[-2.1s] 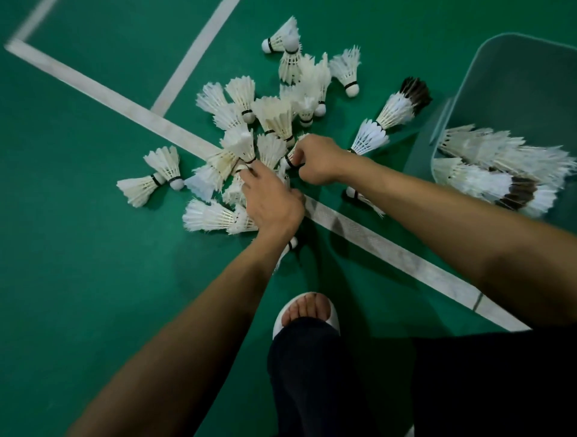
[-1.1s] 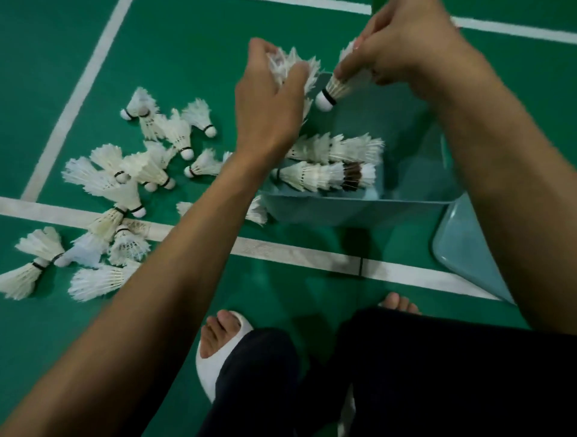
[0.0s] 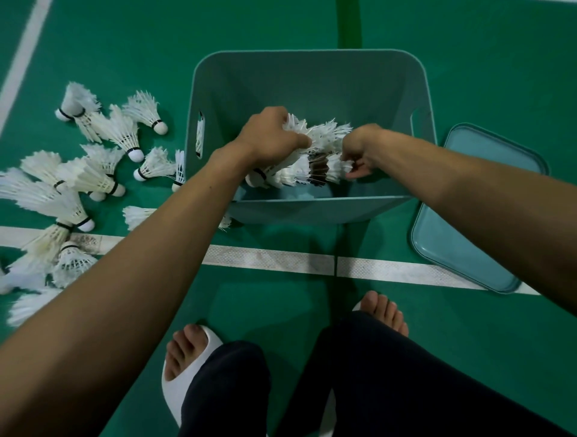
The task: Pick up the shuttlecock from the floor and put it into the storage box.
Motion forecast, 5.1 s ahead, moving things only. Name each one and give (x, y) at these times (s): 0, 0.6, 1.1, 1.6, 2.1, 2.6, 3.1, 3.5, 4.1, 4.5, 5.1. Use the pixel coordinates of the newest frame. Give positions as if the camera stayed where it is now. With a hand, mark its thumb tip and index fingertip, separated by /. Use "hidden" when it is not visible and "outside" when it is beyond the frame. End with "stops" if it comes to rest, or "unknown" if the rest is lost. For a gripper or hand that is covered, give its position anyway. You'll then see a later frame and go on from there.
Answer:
white feather shuttlecock: (294, 128) (290, 138) (297, 147) (252, 196) (257, 191) stops
white feather shuttlecock: (266, 173) hidden hidden hidden (249, 149) (288, 191) (263, 191) (272, 191) stops
white feather shuttlecock: (225, 221) (225, 221) (225, 221) (225, 221) (225, 221) (225, 221) (225, 221) (225, 221) (225, 221) (227, 201) (215, 160)
white feather shuttlecock: (139, 217) (139, 217) (139, 217) (139, 217) (139, 217) (139, 217) (139, 217) (139, 217) (139, 217) (125, 214) (102, 167)
cream feather shuttlecock: (96, 178) (96, 178) (96, 178) (96, 178) (96, 178) (96, 178) (96, 178) (96, 178) (96, 178) (96, 178) (86, 172)
left hand: (312, 137)/(289, 133) (306, 154)/(300, 132) (271, 111)/(235, 65) (255, 121)/(257, 116) (249, 78)/(254, 111) (252, 161)/(253, 171) (246, 182)/(249, 187) (193, 102)/(225, 97) (105, 218)/(125, 248) (129, 202)/(130, 225) (77, 172)/(82, 186)
right hand: (348, 157)/(347, 155) (288, 118)/(293, 129) (309, 144)/(315, 141) (257, 198)/(263, 196) (263, 144)/(268, 129) (290, 186)/(302, 183) (270, 188)/(280, 194) (262, 144)/(279, 155) (141, 179)/(135, 179) (163, 226)/(171, 215) (160, 216)/(156, 207)

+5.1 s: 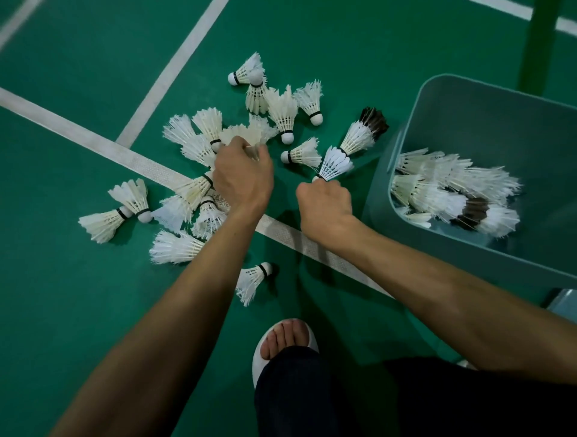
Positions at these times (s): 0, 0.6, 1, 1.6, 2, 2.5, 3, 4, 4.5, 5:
white feather shuttlecock: (394, 175) (490, 97) (497, 186) (483, 228) (462, 225) (453, 232) (453, 232) hidden hidden hidden
white feather shuttlecock: (316, 153) (398, 66) (531, 144) (477, 151) (475, 154) (495, 183) (514, 240) (465, 234) stops
cream feather shuttlecock: (245, 140) (393, 52) (503, 147) (446, 164) (451, 182) (458, 206) (465, 208) (463, 209) (495, 225) (482, 234)
left hand: (256, 142)/(252, 155) (437, 37)/(381, 78) (522, 148)/(489, 155) (459, 153)/(447, 168) (452, 160)/(446, 169) (483, 205)/(476, 163) (493, 186)/(469, 188) (485, 166)/(469, 180) (543, 145)/(486, 186) (414, 214)/(409, 217)
right hand: (313, 208)/(307, 196) (485, 99)/(490, 84) (490, 234)/(504, 219) (485, 216)/(489, 217) (453, 232)/(449, 231) (503, 198)/(496, 177) (508, 240)/(520, 231) (503, 203)/(497, 195) (499, 220)/(501, 220) (486, 231)/(497, 233)

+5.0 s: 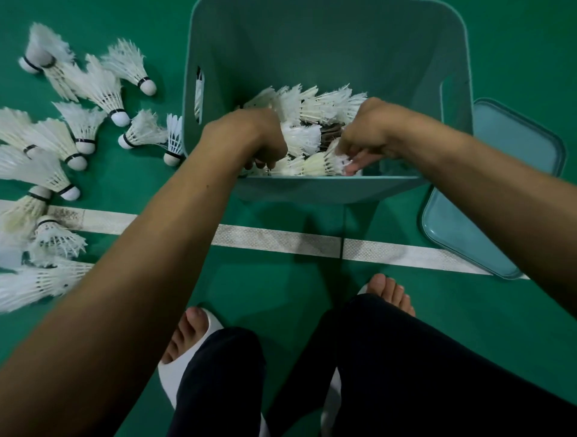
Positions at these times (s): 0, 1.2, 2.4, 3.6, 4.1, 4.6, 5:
cream feather shuttlecock: (335, 160) (307, 168) (307, 168) hidden hidden hidden hidden
frayed white shuttlecock: (142, 131) (142, 131) (48, 96) (370, 162) (342, 167) stops
bluish-white shuttlecock: (174, 139) (174, 139) (64, 146) (312, 105) (317, 110) (329, 121) (358, 126)
white feather shuttlecock: hidden (149, 103) (32, 185) (288, 140) (286, 144) hidden hidden
left hand: (269, 162)/(264, 166) (110, 142)/(109, 145) (99, 144)/(81, 160) (335, 111)/(308, 117) (345, 124)/(298, 117) (346, 141)/(318, 129) (374, 152)/(355, 122)
right hand: (339, 155)/(349, 155) (119, 64)/(113, 85) (75, 90)/(70, 78) (380, 144)/(370, 144) (350, 169)/(351, 160) (359, 153)/(375, 143) (354, 122)/(363, 110)

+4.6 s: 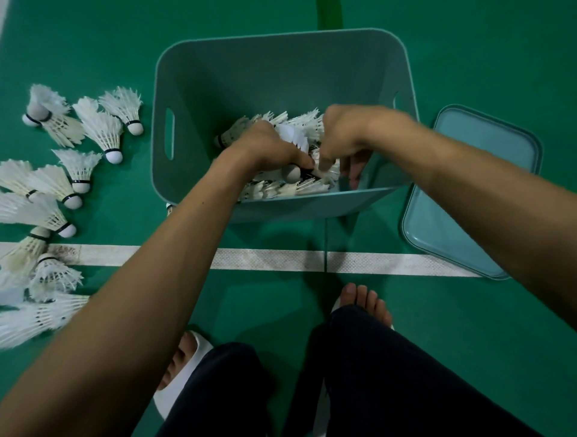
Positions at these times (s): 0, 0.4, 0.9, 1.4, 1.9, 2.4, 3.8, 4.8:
bluish-white shuttlecock: (292, 144) (314, 147) (355, 178) (347, 182) (332, 185) stops
white feather shuttlecock: hidden hidden hidden hidden hidden (249, 128) (235, 108) (224, 120)
left hand: (312, 160)/(287, 151) (335, 169)/(317, 142) (300, 173)/(279, 140) (282, 195)/(272, 155) (267, 194)/(239, 141) (249, 147)/(239, 116) (228, 145)/(223, 117) (101, 121)/(115, 101)
right hand: (325, 170)/(339, 159) (312, 144)/(322, 131) (361, 156)/(359, 152) (349, 155)/(351, 152) (339, 177)/(336, 183) (264, 134)/(265, 135) (239, 113)/(238, 114) (193, 76)/(192, 86)

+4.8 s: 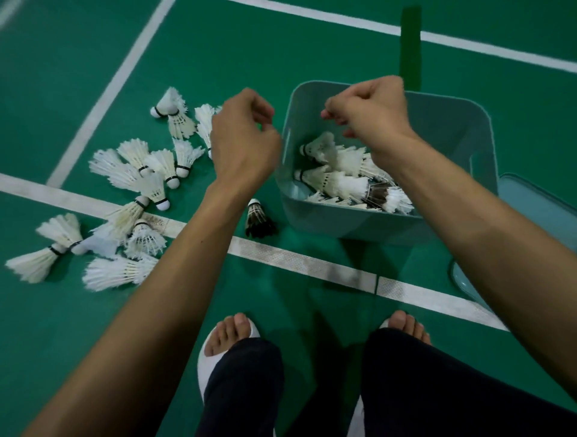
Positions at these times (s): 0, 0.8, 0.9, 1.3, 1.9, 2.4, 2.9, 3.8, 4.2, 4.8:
white feather shuttlecock: (186, 157) (186, 157) (186, 157) (185, 160) (190, 116) (365, 110) (345, 143) (332, 150) (334, 146) (335, 139)
cream feather shuttlecock: (164, 168) (164, 168) (164, 168) (168, 162) (202, 168) (312, 79) (345, 179) (350, 179) (353, 180) (380, 196)
white feather shuttlecock: hidden hidden hidden (144, 171) (206, 137) (292, 90) (303, 134) (318, 191) (324, 191) (336, 196)
left hand: (261, 126)/(272, 114) (168, 188)/(131, 183) (174, 181)/(129, 170) (156, 175)/(146, 162) (202, 172)/(190, 169) (315, 98)/(304, 106) (327, 177)/(319, 170) (340, 184)/(331, 171) (349, 190)/(335, 177) (368, 198)/(360, 183)
right hand: (331, 108)/(329, 115) (208, 198)/(211, 195) (199, 187)/(199, 180) (186, 172)/(183, 166) (198, 116)/(197, 89) (364, 113)/(380, 108) (347, 149)/(357, 145) (339, 140)/(337, 136) (333, 128)/(352, 129) (380, 190)/(378, 178)

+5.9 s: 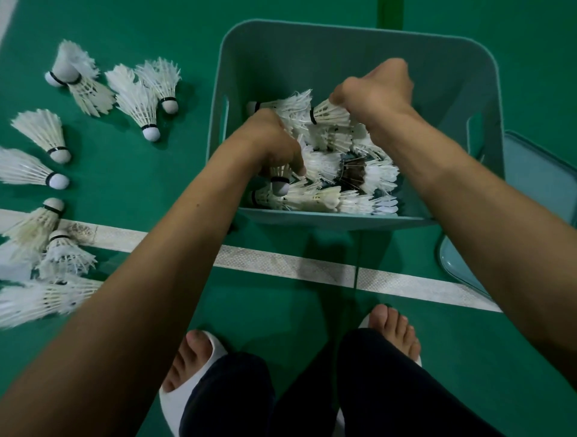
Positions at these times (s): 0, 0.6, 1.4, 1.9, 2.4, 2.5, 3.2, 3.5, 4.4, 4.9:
cream feather shuttlecock: (330, 114) (328, 107) (301, 110) (301, 110) hidden hidden hidden hidden (319, 107) (309, 108)
white feather shuttlecock: (280, 178) (278, 174) (289, 161) (333, 84) (314, 100) (317, 101) (317, 101) (320, 106) (336, 105) (328, 106)
left hand: (304, 174)/(290, 141) (303, 166)/(294, 136) (309, 163)/(279, 112) (296, 134)/(253, 78) (292, 132)/(276, 119) (293, 131)/(282, 122) (273, 113)/(280, 109) (290, 128)/(282, 106) (283, 107)/(302, 89) (275, 111)/(291, 92)
right hand: (334, 94)/(350, 92) (336, 88)/(344, 90) (335, 141)/(312, 138) (333, 94)/(355, 114) (308, 98)/(323, 109) (313, 111)/(325, 124) (323, 91)/(327, 99) (316, 99)/(328, 103) (341, 109)/(352, 109) (334, 103)/(339, 106)

